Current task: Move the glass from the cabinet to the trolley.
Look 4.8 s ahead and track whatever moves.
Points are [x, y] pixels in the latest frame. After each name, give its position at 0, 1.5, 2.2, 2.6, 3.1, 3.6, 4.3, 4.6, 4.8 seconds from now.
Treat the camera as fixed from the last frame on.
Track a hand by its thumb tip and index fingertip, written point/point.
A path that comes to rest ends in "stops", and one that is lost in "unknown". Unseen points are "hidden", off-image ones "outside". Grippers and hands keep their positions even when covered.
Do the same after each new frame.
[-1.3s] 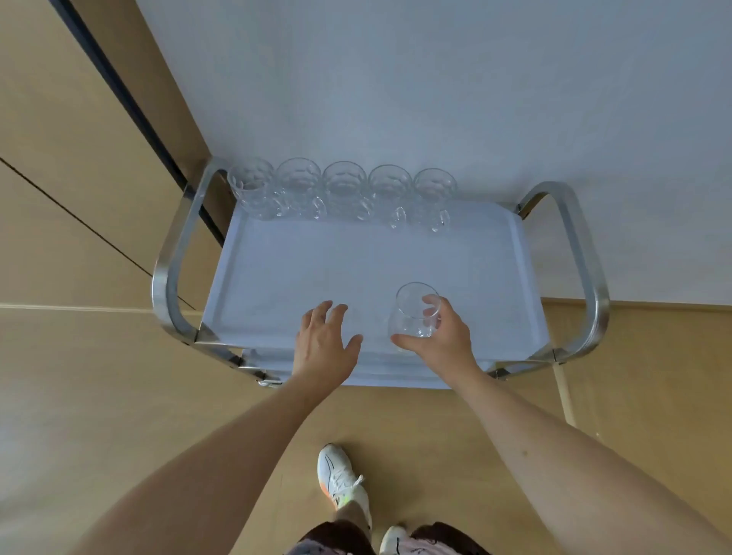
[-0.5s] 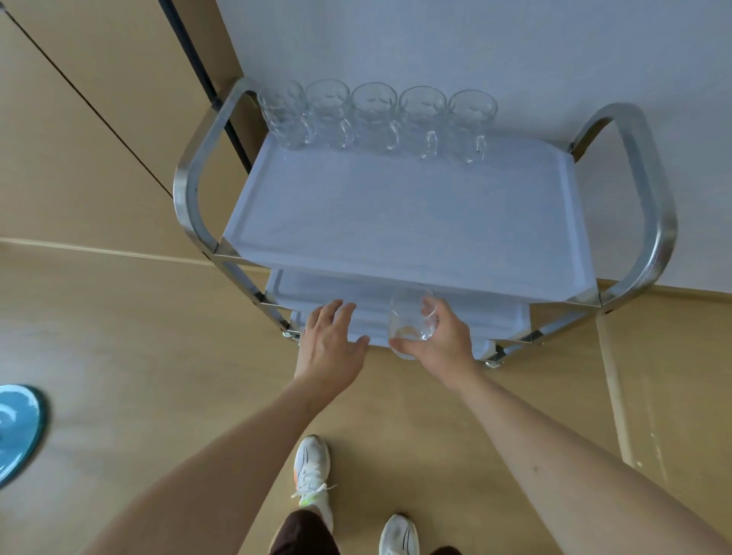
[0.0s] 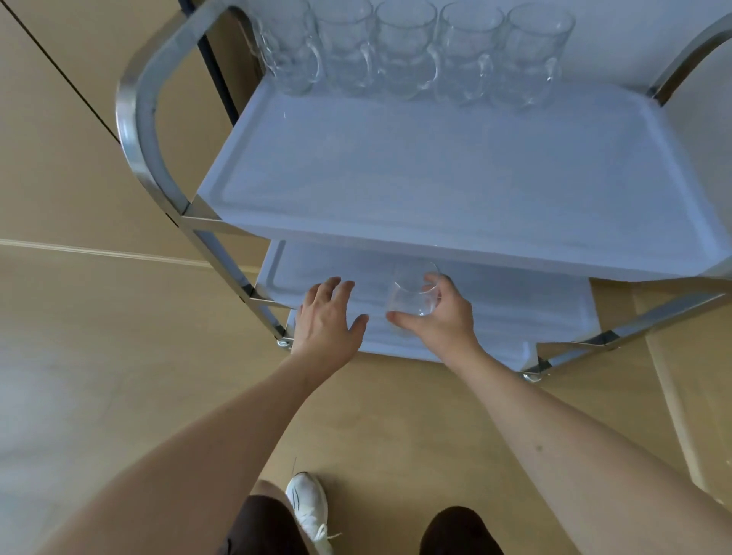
tall clear drinking glass: [413, 294] [384, 214] [376, 173] [374, 169] [374, 169] hidden hidden hidden hidden
left hand: [363, 312]/[346, 280] [352, 221]/[344, 204] [349, 223]/[349, 221] [349, 222]/[349, 218] [349, 223]/[347, 218] [352, 261]/[347, 250] [410, 349]/[393, 305] [609, 291]/[561, 204] outside
right hand: [386, 314]/[419, 276] [370, 238]/[401, 203] [363, 198]/[395, 165] [361, 192]/[394, 160] [371, 214]/[391, 194] [374, 266]/[388, 251] [449, 360]/[469, 312] [684, 367]/[696, 282] outside

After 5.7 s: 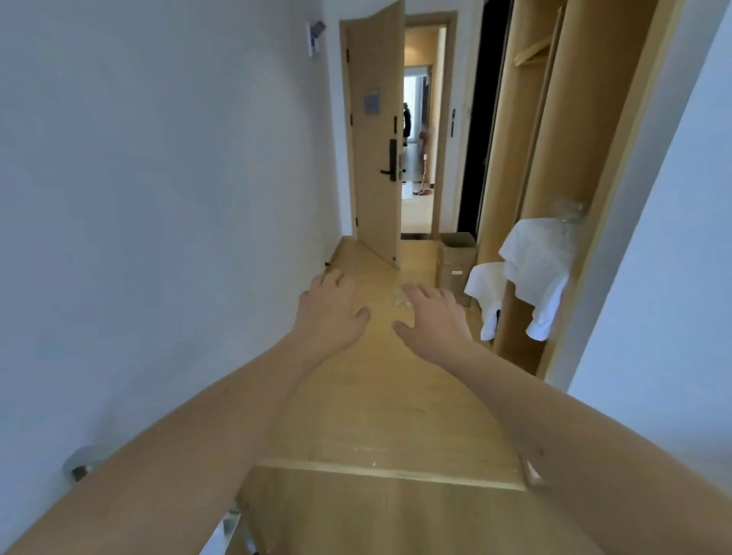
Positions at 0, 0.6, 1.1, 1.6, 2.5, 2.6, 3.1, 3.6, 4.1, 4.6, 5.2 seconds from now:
left hand: [366, 306]/[354, 281] [435, 233]/[428, 210] [441, 216]/[438, 198] [442, 203]/[444, 189] [500, 194]/[505, 183] [510, 194]/[515, 183] [540, 196]/[550, 185] [563, 193]/[576, 185] [599, 199]/[618, 191] [646, 215]/[668, 207] [650, 231]/[684, 223]
right hand: [394, 319]/[405, 286] [451, 245]/[460, 224] [455, 228]/[465, 211] [452, 212]/[469, 196] [509, 204]/[528, 193] [519, 203]/[538, 192] [546, 204]/[568, 196] [567, 200]/[591, 194] [607, 203]/[634, 199] [655, 214]/[686, 213] [650, 226]/[678, 234]

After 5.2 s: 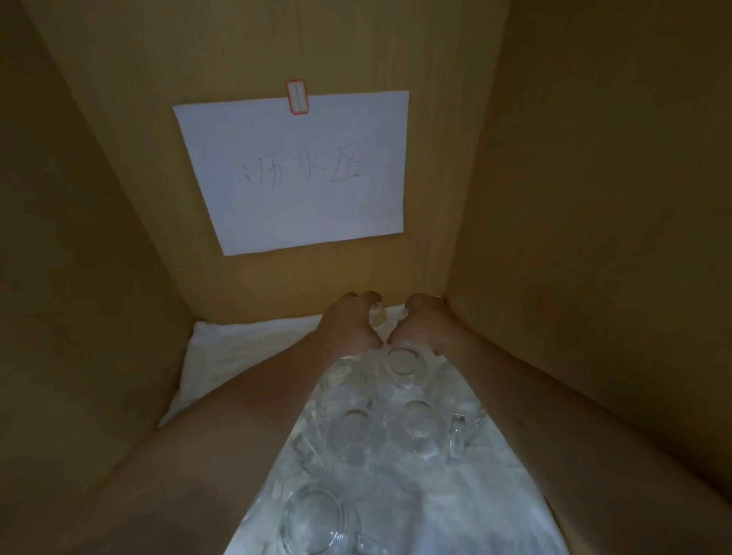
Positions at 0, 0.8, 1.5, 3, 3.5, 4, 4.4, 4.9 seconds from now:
tall clear drinking glass: [412, 318] [434, 266] [522, 423] hidden hidden hidden hidden hidden
tall clear drinking glass: [373, 319] [307, 271] [273, 415] hidden hidden hidden hidden hidden
left hand: [382, 349]/[376, 297] [342, 300]/[286, 249] [318, 531]/[239, 440] unknown
right hand: [384, 344]/[405, 319] [393, 300]/[455, 254] [443, 550]/[602, 484] unknown

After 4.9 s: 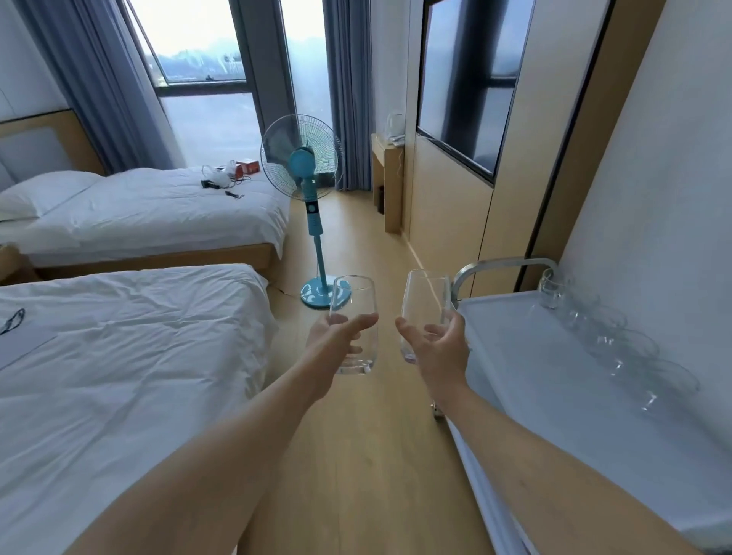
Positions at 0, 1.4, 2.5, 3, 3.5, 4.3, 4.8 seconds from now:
tall clear drinking glass: [424, 316] [429, 276] [445, 362] [444, 389] [463, 386] [486, 386] [505, 381]
tall clear drinking glass: [353, 325] [395, 260] [423, 333] [430, 362] [458, 368] [493, 367] [503, 368]
left hand: [378, 316]/[355, 321] [404, 254]/[402, 268] [434, 334]/[426, 336] [436, 366]/[431, 364] [463, 373]/[462, 367] [496, 376]/[499, 365] [504, 377]/[512, 361]
right hand: [400, 316]/[443, 307] [420, 280]/[453, 290] [429, 353]/[457, 377] [433, 381]/[454, 402] [457, 385]/[481, 403] [499, 388]/[525, 404] [515, 386]/[543, 396]

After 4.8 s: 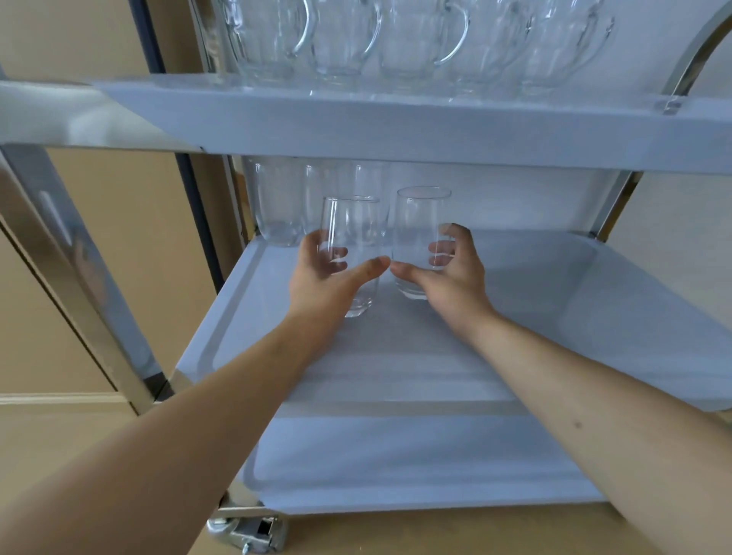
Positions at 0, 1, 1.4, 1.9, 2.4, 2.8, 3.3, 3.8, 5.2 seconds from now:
tall clear drinking glass: [420, 241] [417, 205] [414, 203] [414, 206] [414, 206] [414, 206] [414, 206] [414, 206] hidden
tall clear drinking glass: [349, 255] [358, 233] [360, 232] [365, 231] [406, 225] [467, 219] [463, 208] [456, 206] hidden
left hand: [386, 256]/[338, 232] [390, 238]/[349, 215] [391, 240]/[349, 215] [397, 243]/[352, 214] [412, 270]/[371, 228] [409, 277]/[394, 257] [411, 281]/[398, 270] [410, 281]/[397, 269] [480, 332]/[417, 299]
right hand: [392, 263]/[436, 228] [395, 224]/[434, 198] [393, 223]/[428, 202] [405, 190]/[423, 190] [382, 218]/[415, 187] [442, 200]/[481, 181] [439, 193]/[477, 173] [434, 189]/[473, 170] [534, 365]/[533, 322]

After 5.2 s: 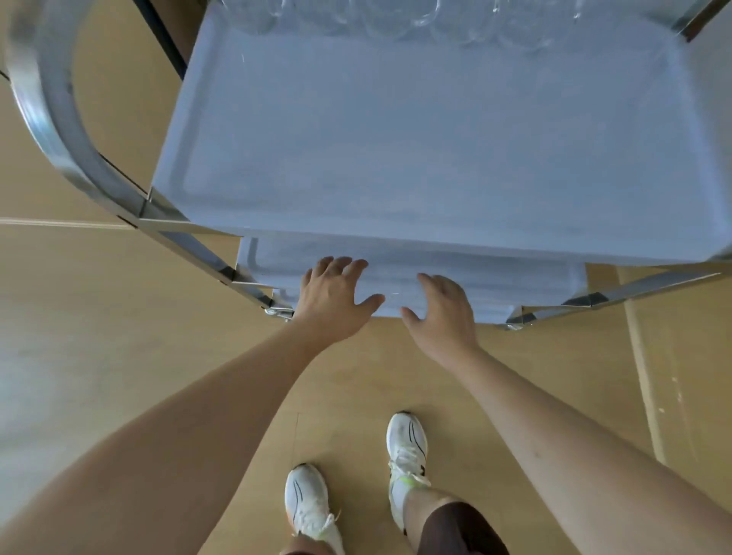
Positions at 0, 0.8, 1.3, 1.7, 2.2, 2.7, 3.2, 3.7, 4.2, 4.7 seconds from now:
left hand: [379, 292]/[361, 258] [687, 181]/outside unknown
right hand: [404, 304]/[423, 273] outside unknown

